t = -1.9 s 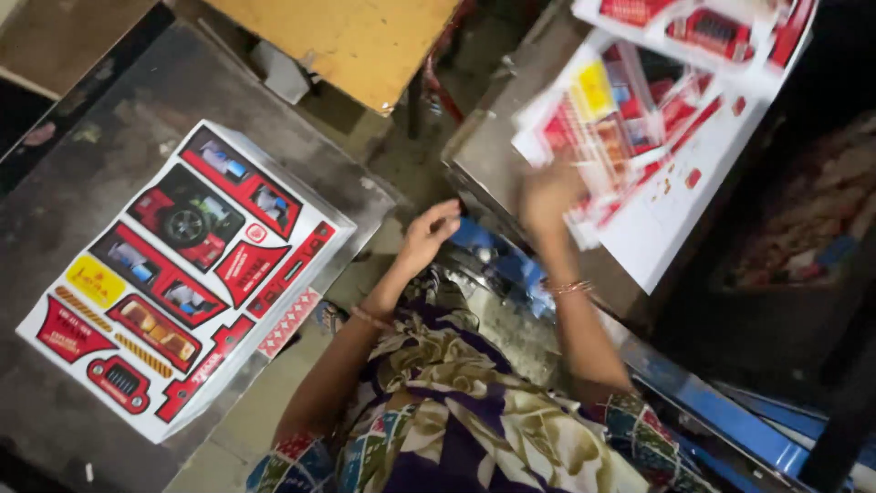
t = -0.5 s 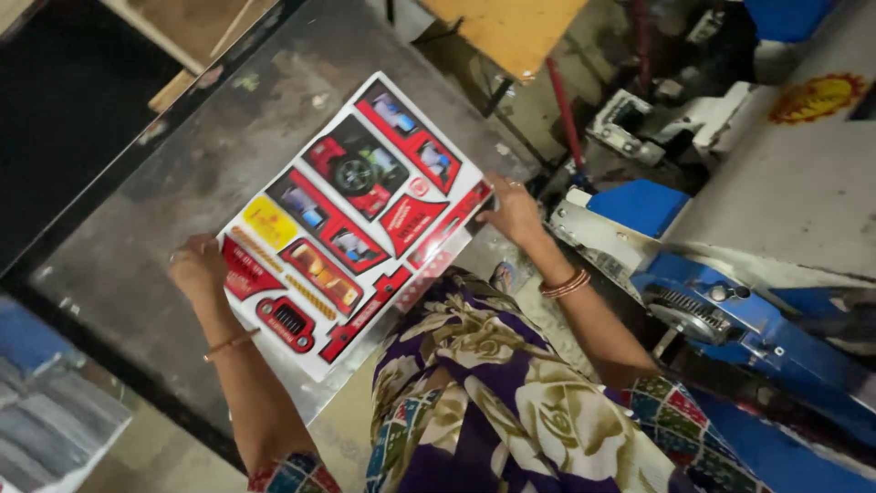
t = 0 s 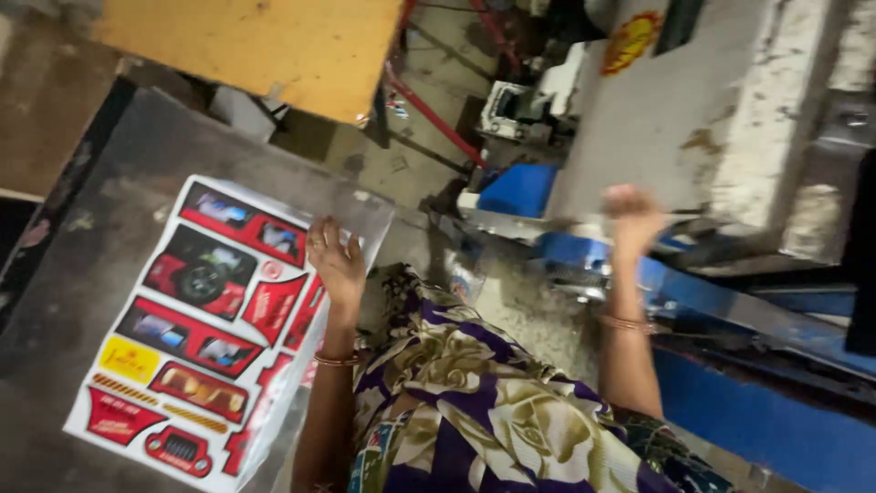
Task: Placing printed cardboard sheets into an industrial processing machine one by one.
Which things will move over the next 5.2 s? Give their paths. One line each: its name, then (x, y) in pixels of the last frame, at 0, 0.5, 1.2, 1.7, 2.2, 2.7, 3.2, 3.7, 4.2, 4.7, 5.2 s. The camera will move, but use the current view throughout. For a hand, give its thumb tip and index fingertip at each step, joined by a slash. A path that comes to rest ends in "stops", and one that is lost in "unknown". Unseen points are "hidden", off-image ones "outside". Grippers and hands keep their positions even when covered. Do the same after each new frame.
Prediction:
red car sticker sheet: hidden (621, 34) (196, 378) (222, 353) (201, 354) (201, 354) (201, 354) hidden hidden hidden hidden
red car sticker sheet: hidden hidden (565, 102) hidden hidden hidden (461, 159) (186, 406) (204, 385) (184, 401) (184, 401)
left hand: (351, 237)/(338, 219) (438, 217)/(434, 200) (118, 457)/(123, 458) (109, 411)/(108, 405) (165, 352)/(136, 346) (407, 237)/(400, 218) (379, 228)/(386, 231) (111, 473)/(115, 482) (119, 414)/(112, 412) (180, 353)/(158, 356) (392, 255)/(372, 235)
right hand: (658, 209)/(642, 197) (553, 110)/(574, 99) (301, 344)/(284, 317) (369, 272)/(346, 229) (417, 275)/(415, 247) outside (406, 269)/(414, 226) (302, 370)/(282, 333) (377, 290)/(352, 249) (415, 278)/(414, 251) (822, 132)/(810, 137)

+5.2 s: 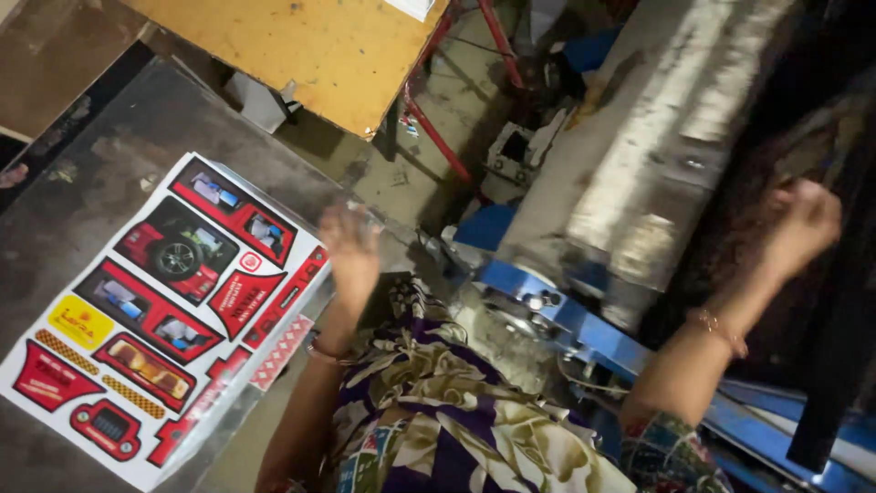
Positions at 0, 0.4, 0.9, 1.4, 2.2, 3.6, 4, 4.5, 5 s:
red car sticker sheet: hidden (458, 153) (108, 362) (133, 336) (148, 346) hidden hidden hidden hidden
red car sticker sheet: hidden (570, 85) (570, 85) hidden hidden (153, 356) (177, 335) (162, 358) (162, 358)
left hand: (377, 228)/(362, 205) (405, 216)/(408, 212) (44, 402)/(42, 402) (41, 361)/(44, 352) (289, 266)/(274, 245) (8, 417)/outside (42, 373)/(34, 374) (39, 393)/(21, 395) (47, 391)/(32, 391)
right hand: (792, 188)/(781, 191) (409, 232)/(420, 205) (251, 324)/(246, 295) (322, 285)/(305, 232) (568, 269)/(572, 271) (283, 338)/(267, 282) (319, 301)/(321, 250) (126, 392)/(78, 359) (203, 251)/(205, 210)

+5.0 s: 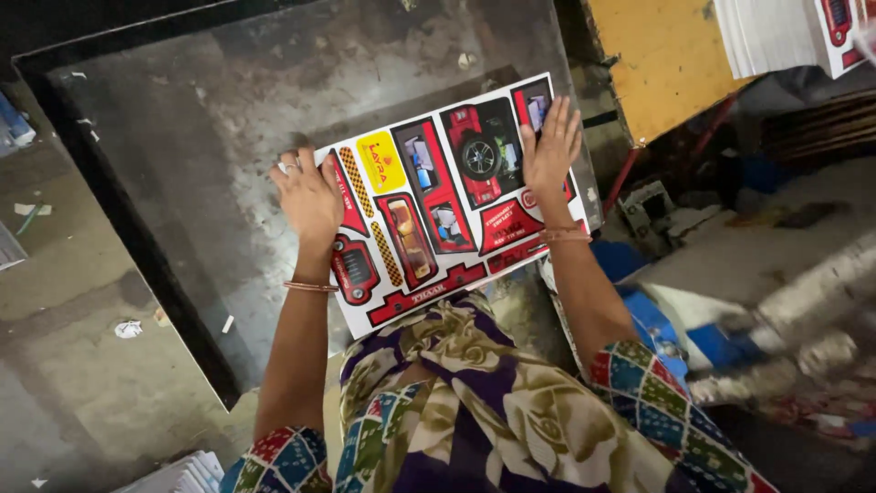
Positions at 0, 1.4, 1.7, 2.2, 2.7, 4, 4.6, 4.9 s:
red car sticker sheet: hidden hidden hidden hidden outside (408, 220) (398, 222) (398, 222)
left hand: (330, 157)/(311, 147) (341, 221)/(311, 196) (326, 234)/(300, 215) (567, 241)/(563, 220) (677, 298)/(674, 284) (246, 155)/(238, 160) (565, 280)/(572, 261) (623, 290)/(631, 273)
right hand: (512, 128)/(549, 95) (542, 175)/(579, 154) (540, 210)/(574, 186) (845, 431)/(851, 418) (765, 294)/(805, 309) (534, 269)/(568, 229) (748, 426)/(742, 408) outside

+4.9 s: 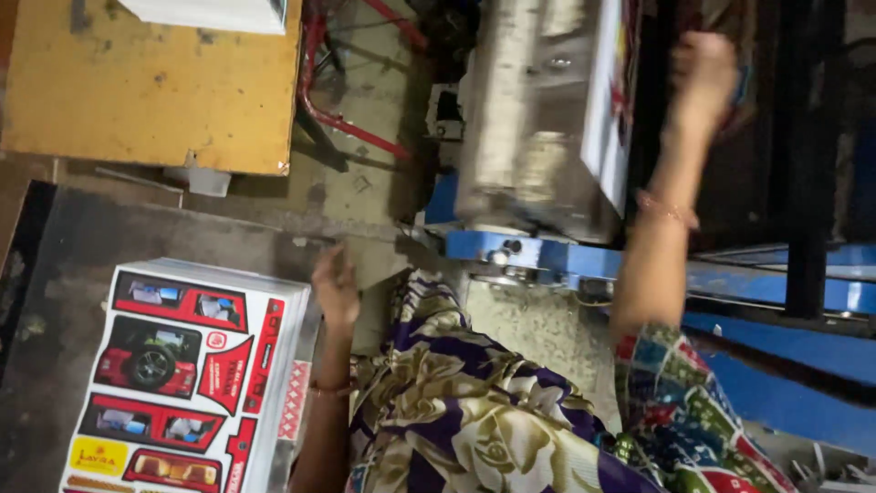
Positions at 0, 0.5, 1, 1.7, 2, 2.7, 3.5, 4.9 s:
red car sticker sheet: hidden (342, 181) (172, 441) (183, 419) (165, 408) stops
left hand: (348, 262)/(337, 248) (296, 277)/(290, 271) outside (101, 484)/(94, 482) (203, 361)/(177, 353) (364, 253)/(363, 238) (145, 394)/(153, 376) (318, 303)/(327, 295)
right hand: (697, 48)/(675, 56) (322, 305)/(315, 259) (266, 409)/(241, 378) (313, 328)/(296, 289) (414, 283)/(410, 273) (455, 144)/(492, 118) (342, 245)/(347, 238) (737, 139)/(710, 147)

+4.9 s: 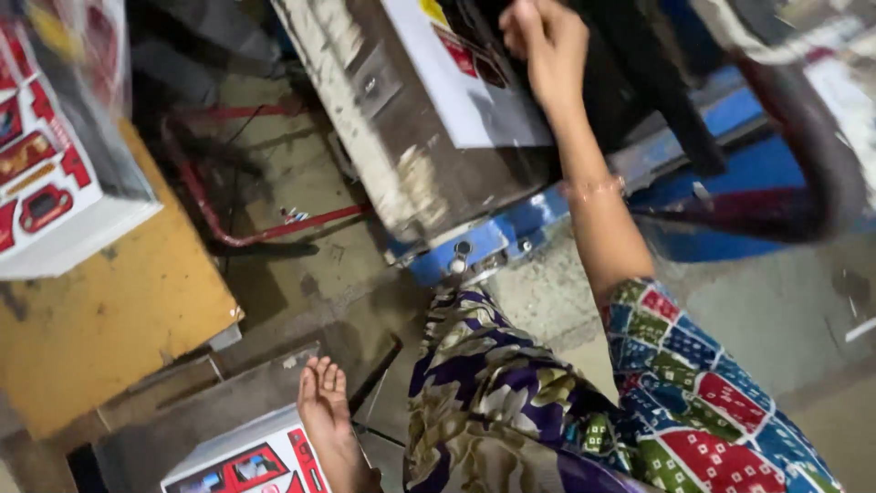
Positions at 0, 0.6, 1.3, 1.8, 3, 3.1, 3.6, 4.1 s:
red car sticker sheet: (465, 41) (215, 303) outside outside outside outside hidden hidden
red car sticker sheet: hidden (301, 144) hidden hidden (284, 292) (270, 365) outside outside
left hand: (305, 372)/(311, 360) (312, 373)/(306, 365) outside outside (322, 375)/(324, 375) (299, 444)/(300, 447) outside outside
right hand: (506, 17)/(499, 36) (333, 372)/(321, 330) (317, 482)/(281, 451) (331, 419)/(294, 415) (334, 409)/(311, 379) (327, 430)/(302, 412) outside (344, 434)/(307, 418)

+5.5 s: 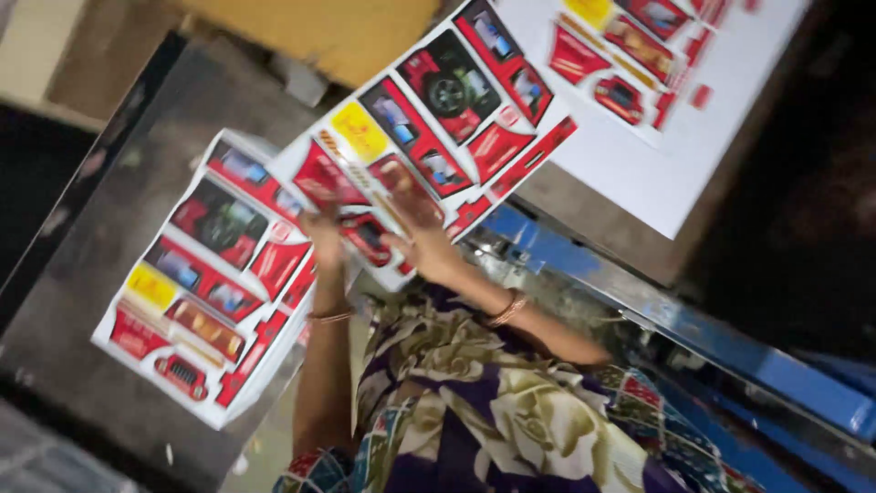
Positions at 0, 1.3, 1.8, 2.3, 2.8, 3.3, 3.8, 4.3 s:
red car sticker sheet: (422, 144) (265, 319) (289, 303) (289, 303) hidden hidden hidden hidden
red car sticker sheet: (630, 48) hidden hidden (537, 113) (235, 325) (267, 318) stops
left hand: (330, 212)/(325, 210) (161, 328)/(140, 323) (380, 225)/(369, 207) (434, 210)/(431, 198) (165, 394)/(159, 390) (150, 364)/(151, 358) (203, 326)/(181, 325) (421, 244)/(412, 223)
right hand: (384, 242)/(389, 197) (418, 272)/(422, 232) outside (466, 200)/(486, 182) (339, 317)/(328, 295) (391, 283)/(377, 227) (440, 288)/(438, 260) outside

